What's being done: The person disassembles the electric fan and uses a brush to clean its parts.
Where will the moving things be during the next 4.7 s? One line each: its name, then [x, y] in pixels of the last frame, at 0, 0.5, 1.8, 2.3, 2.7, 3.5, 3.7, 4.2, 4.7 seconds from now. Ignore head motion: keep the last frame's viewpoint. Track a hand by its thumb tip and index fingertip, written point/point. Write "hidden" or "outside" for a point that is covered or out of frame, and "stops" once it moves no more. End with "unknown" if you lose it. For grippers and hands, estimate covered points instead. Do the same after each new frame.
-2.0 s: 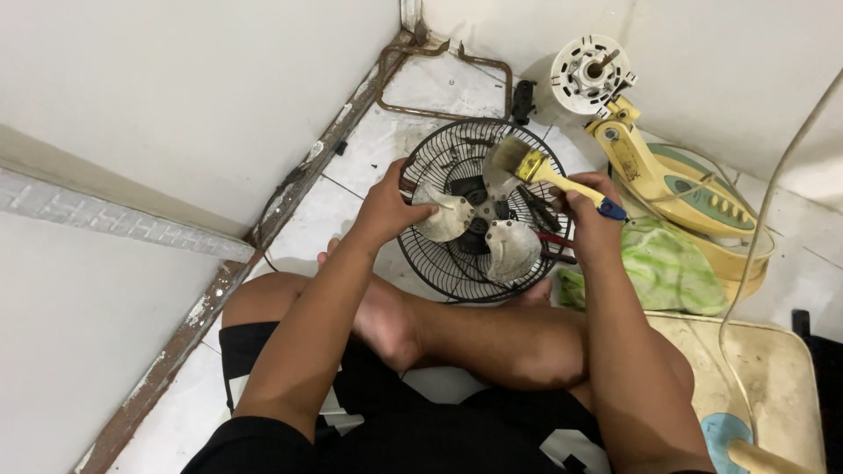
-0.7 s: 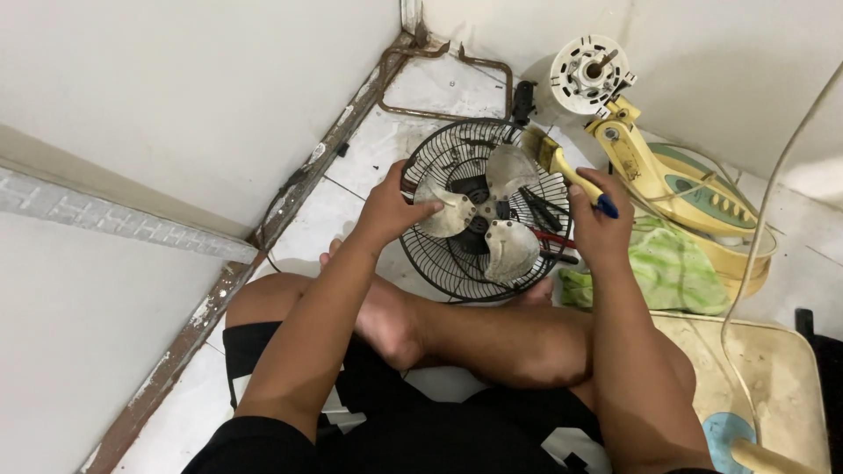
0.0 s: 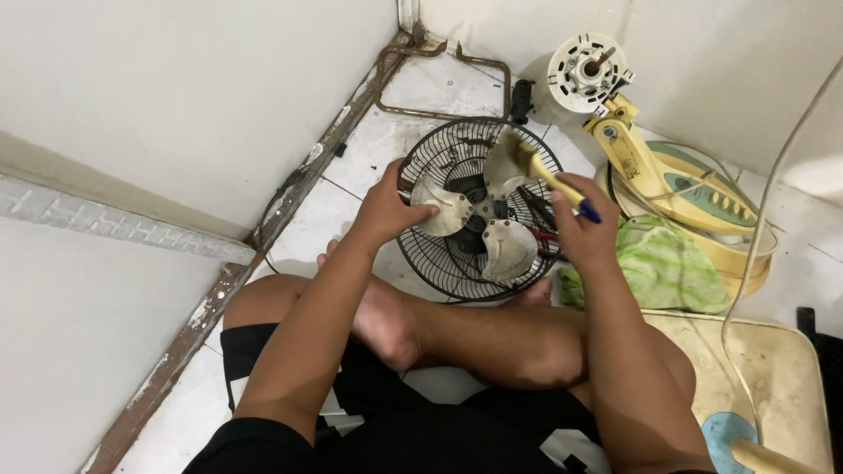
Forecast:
yellow paintbrush with blue handle tip: [551, 178] [527, 179] [521, 187] [544, 178] [532, 195] [536, 202] [534, 177] stops
right hand: [560, 191]/[562, 178] [537, 196]/[539, 180] [536, 198]/[534, 187] [553, 192]/[552, 179] [545, 199]/[539, 191] [560, 204]/[552, 199] [553, 194]/[549, 185] stops

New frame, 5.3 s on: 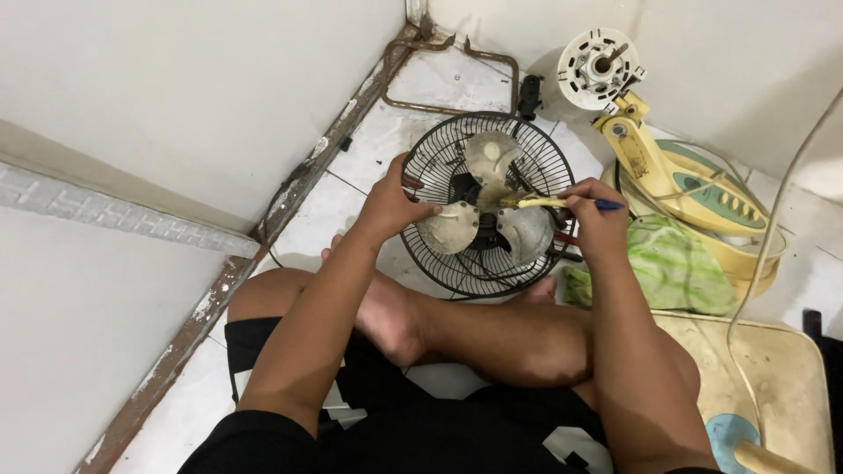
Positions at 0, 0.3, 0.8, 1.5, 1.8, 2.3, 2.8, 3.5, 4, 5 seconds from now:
yellow paintbrush with blue handle tip: [548, 201] [551, 186] [550, 197] [535, 176] [536, 167] [525, 183] [553, 177] [568, 190] [605, 185] [546, 198]
right hand: [573, 199]/[564, 195] [570, 192]/[565, 186] [571, 197]/[564, 193] [551, 196]/[552, 183] [549, 195]/[550, 180] [541, 198]/[541, 184] [568, 193]/[563, 185] [582, 197]/[578, 194] [626, 195]/[622, 189] [562, 204]/[559, 199]

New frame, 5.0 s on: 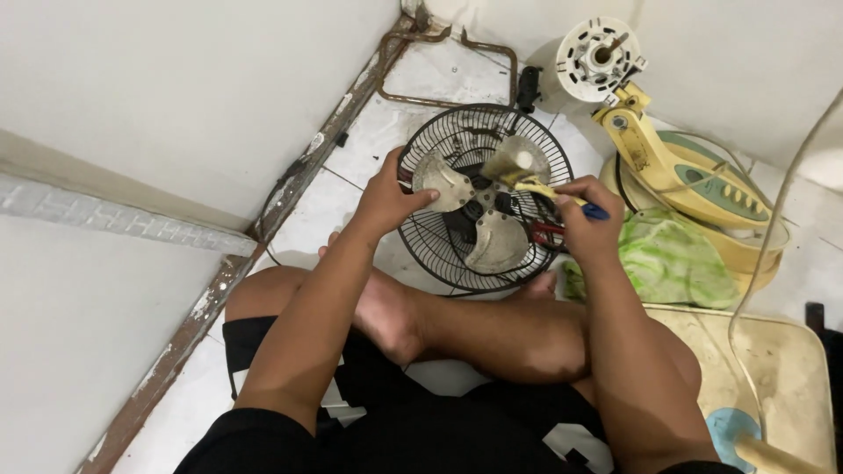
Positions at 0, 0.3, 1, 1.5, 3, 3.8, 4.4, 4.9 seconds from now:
black wire fan guard with metal blades and rotor: [486, 198] [488, 200] [486, 202] [477, 207] [476, 200] [474, 199] [473, 188] [457, 153]
yellow paintbrush with blue handle tip: [548, 192] [553, 188] [611, 146] [572, 150] [580, 156] [589, 157] [585, 166] [577, 184]
left hand: [436, 196]/[410, 149] [437, 191]/[410, 149] [409, 170]/[408, 151] [405, 169]/[402, 145] [426, 190]/[400, 160] [404, 160]/[400, 164] [382, 152]/[394, 163] [363, 153]/[382, 162]
right hand: [564, 198]/[562, 193] [570, 196]/[570, 188] [584, 175]/[599, 156] [540, 195]/[557, 169] [545, 197]/[562, 174] [553, 194]/[574, 170] [563, 197]/[581, 172] [573, 193]/[578, 183]

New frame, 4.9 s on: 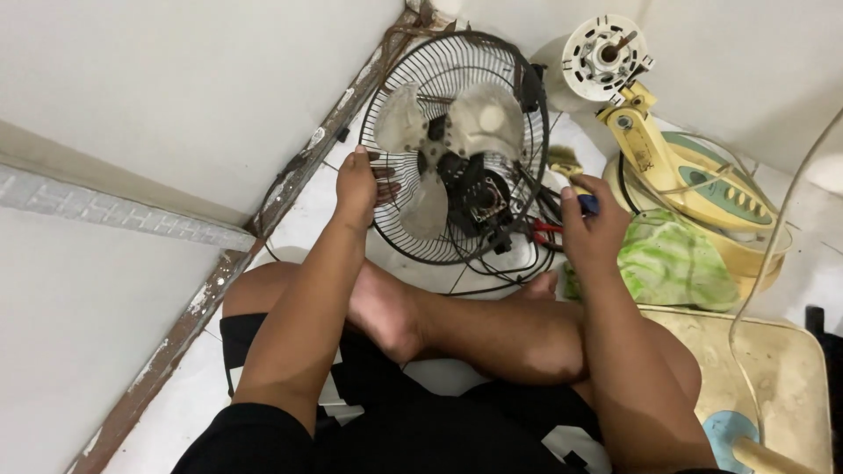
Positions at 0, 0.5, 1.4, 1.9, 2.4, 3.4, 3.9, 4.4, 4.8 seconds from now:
black wire fan guard with metal blades and rotor: [454, 147] [402, 115] [518, 98] [417, 136] [393, 145] [397, 145] [395, 154] [400, 150] [405, 150]
yellow paintbrush with blue handle tip: [574, 180] [593, 189] [548, 252] [512, 259] [566, 230] [575, 145] [420, 104] [411, 108] [458, 95]
left hand: [359, 146]/[378, 156] [349, 149]/[376, 154] [443, 164]/[381, 116] [380, 150]/[436, 123] [340, 159]/[396, 133] [352, 158]/[407, 137] [355, 161]/[412, 141] stops
right hand: [570, 189]/[576, 179] [582, 182]/[586, 171] [565, 213]/[587, 174] [454, 259]/[467, 220] [556, 216]/[557, 197] [616, 173]/[618, 153] [446, 132]/[447, 101] [437, 146]/[433, 115] [478, 132]/[487, 102]

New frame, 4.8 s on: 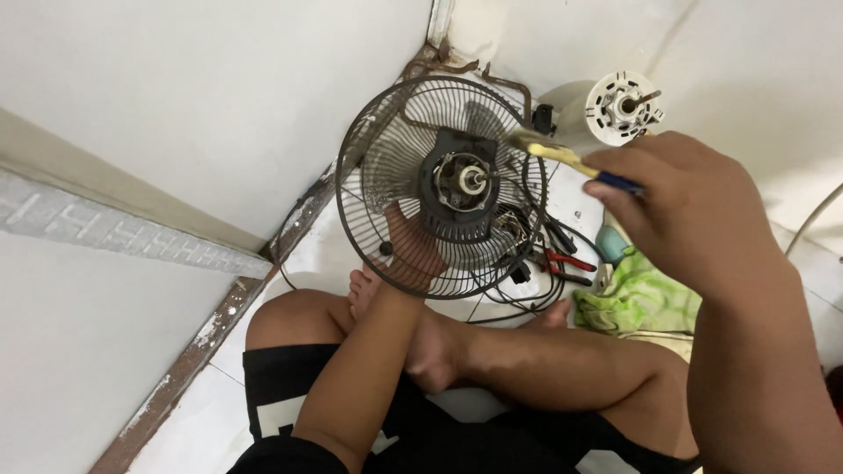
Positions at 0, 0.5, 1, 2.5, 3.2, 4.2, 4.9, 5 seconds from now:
black wire fan guard with metal blades and rotor: [443, 186] [444, 188] [447, 189] [446, 189] [455, 192] stops
yellow paintbrush with blue handle tip: [569, 159] [536, 167] [524, 175] [597, 209] [525, 220] stops
left hand: [393, 196]/[448, 181] [398, 198]/[453, 184] [399, 198]/[458, 184] [398, 201]/[453, 186] [404, 200]/[458, 190] [404, 205]/[464, 199] stops
right hand: [588, 195]/[597, 169] [557, 201]/[562, 175] [553, 204]/[553, 179] [637, 213]/[625, 208] [503, 236]/[522, 185] [499, 231]/[506, 175] stops

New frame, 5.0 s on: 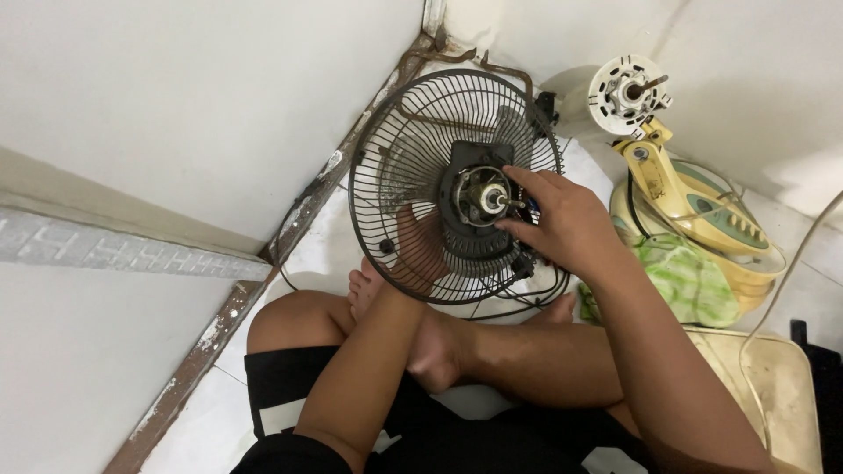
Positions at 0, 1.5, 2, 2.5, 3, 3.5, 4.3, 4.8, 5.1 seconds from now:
yellow paintbrush with blue handle tip: [527, 211] [535, 230] [543, 231] [545, 230] [544, 231] [540, 229] [537, 234] [538, 226] [540, 227]
left hand: [404, 198]/[464, 192] [399, 203]/[460, 201] [398, 205]/[459, 200] [382, 235]/[437, 227] [394, 215]/[453, 206] [406, 205]/[464, 194] stops
right hand: [504, 227]/[508, 168] [502, 246]/[521, 189] [517, 241]/[517, 184] [519, 242]/[522, 186] [510, 245]/[528, 190] [506, 246]/[524, 185] stops

